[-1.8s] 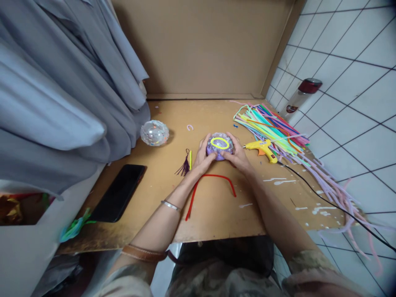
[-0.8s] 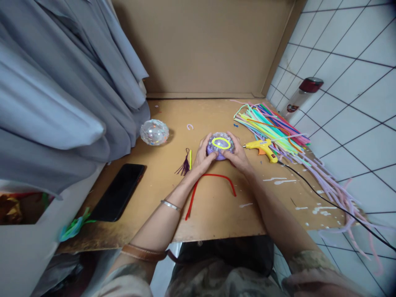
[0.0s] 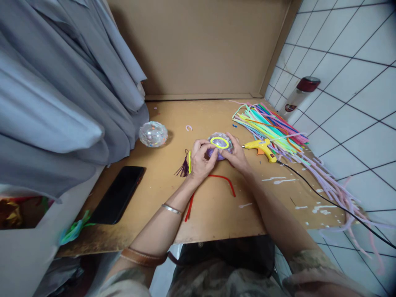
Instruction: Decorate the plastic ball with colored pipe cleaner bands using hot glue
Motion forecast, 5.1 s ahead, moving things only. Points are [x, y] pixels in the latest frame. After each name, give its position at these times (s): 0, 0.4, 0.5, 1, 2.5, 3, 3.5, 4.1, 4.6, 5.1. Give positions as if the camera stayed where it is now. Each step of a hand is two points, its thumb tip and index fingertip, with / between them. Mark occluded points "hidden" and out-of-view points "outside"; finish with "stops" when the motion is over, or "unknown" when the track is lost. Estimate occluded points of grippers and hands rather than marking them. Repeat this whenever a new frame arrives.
left hand: [217, 149]/[215, 148] [216, 149]/[216, 150] [214, 148]/[214, 150] [200, 143]/[203, 145] [215, 152]/[216, 150] [210, 149]/[212, 153] [211, 150]/[212, 155] [206, 145]/[206, 150] [201, 144]/[201, 149] [206, 145]/[204, 151]

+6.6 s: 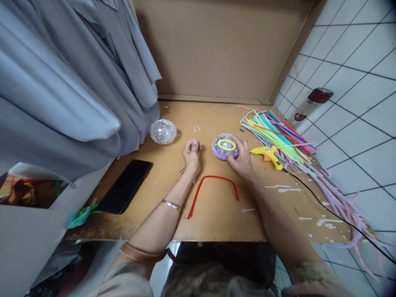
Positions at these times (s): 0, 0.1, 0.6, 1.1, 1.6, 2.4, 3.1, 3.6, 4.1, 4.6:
left hand: [198, 137]/[196, 145] [199, 137]/[198, 144] [210, 138]/[206, 146] [231, 161]/[223, 165] [225, 152]/[222, 155] [222, 150]/[220, 145] [215, 145]/[222, 146] [220, 149]/[224, 149] [231, 158]/[228, 155] [229, 155]/[225, 158]
right hand: [226, 153]/[230, 137] [227, 153]/[230, 137] [226, 153]/[229, 137] [227, 152]/[230, 137] [226, 151]/[230, 136] [228, 151]/[226, 148] [226, 150]/[225, 155] [235, 145]/[233, 149] stops

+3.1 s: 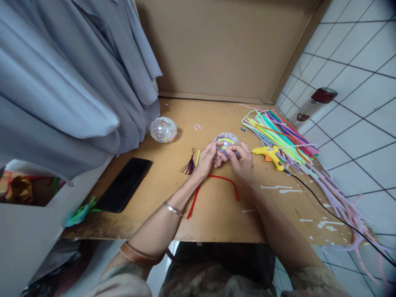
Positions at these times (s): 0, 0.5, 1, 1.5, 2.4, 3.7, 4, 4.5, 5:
left hand: [215, 145]/[223, 145] [221, 149]/[225, 148] [232, 158]/[228, 154] [230, 155]/[226, 158] [224, 150]/[223, 155] stops
right hand: [227, 149]/[225, 154] [236, 145]/[234, 149] [235, 145]/[233, 148] [235, 146]/[233, 149] [234, 146]/[233, 151] [235, 145]/[232, 152] [227, 151]/[225, 152] [232, 147]/[232, 154] [227, 151]/[225, 154]

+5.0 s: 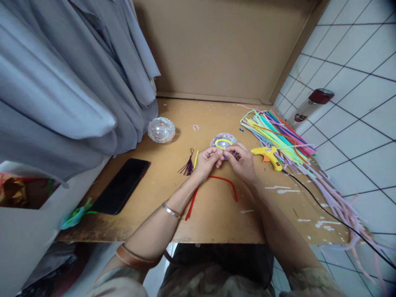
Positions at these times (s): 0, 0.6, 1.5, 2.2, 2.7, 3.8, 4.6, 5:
yellow hot glue gun: [267, 153] [267, 153] [264, 153] [278, 149] [260, 156] stops
left hand: [224, 151]/[221, 157] [226, 152]/[223, 157] [223, 150]/[220, 156] [232, 162]/[229, 167] [228, 155]/[225, 162] stops
right hand: [225, 152]/[224, 155] [226, 150]/[225, 155] [257, 149]/[259, 147] [270, 154]/[277, 153] [253, 158]/[259, 164] [249, 160]/[254, 166] stops

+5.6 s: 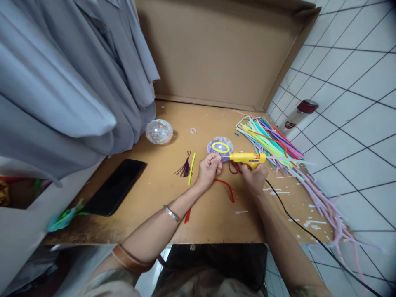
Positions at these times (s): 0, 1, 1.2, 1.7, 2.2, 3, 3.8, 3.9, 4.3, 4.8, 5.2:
yellow hot glue gun: [249, 158] [250, 159] [250, 159] [250, 158] [251, 158] [261, 157] stops
left hand: [222, 155]/[219, 162] [225, 157]/[221, 163] [225, 157]/[221, 163] [225, 157]/[221, 162] [225, 157]/[221, 163] [224, 157]/[220, 163] [215, 154]/[214, 159] stops
right hand: [243, 163]/[248, 168] [244, 163]/[249, 168] [244, 162]/[248, 168] [244, 162]/[250, 168] [244, 161]/[250, 167] [258, 161]/[266, 161] [260, 162]/[268, 160] [260, 161]/[266, 158] [235, 141]/[237, 136] [226, 146]/[227, 140] [226, 148]/[228, 141]

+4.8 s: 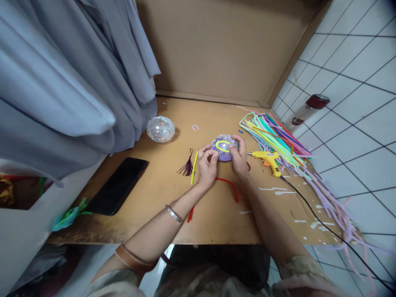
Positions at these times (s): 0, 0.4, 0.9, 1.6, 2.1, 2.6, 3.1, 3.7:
right hand: [231, 144]/[231, 138] [230, 146]/[232, 139] [230, 147]/[232, 139] [226, 150]/[232, 139] stops

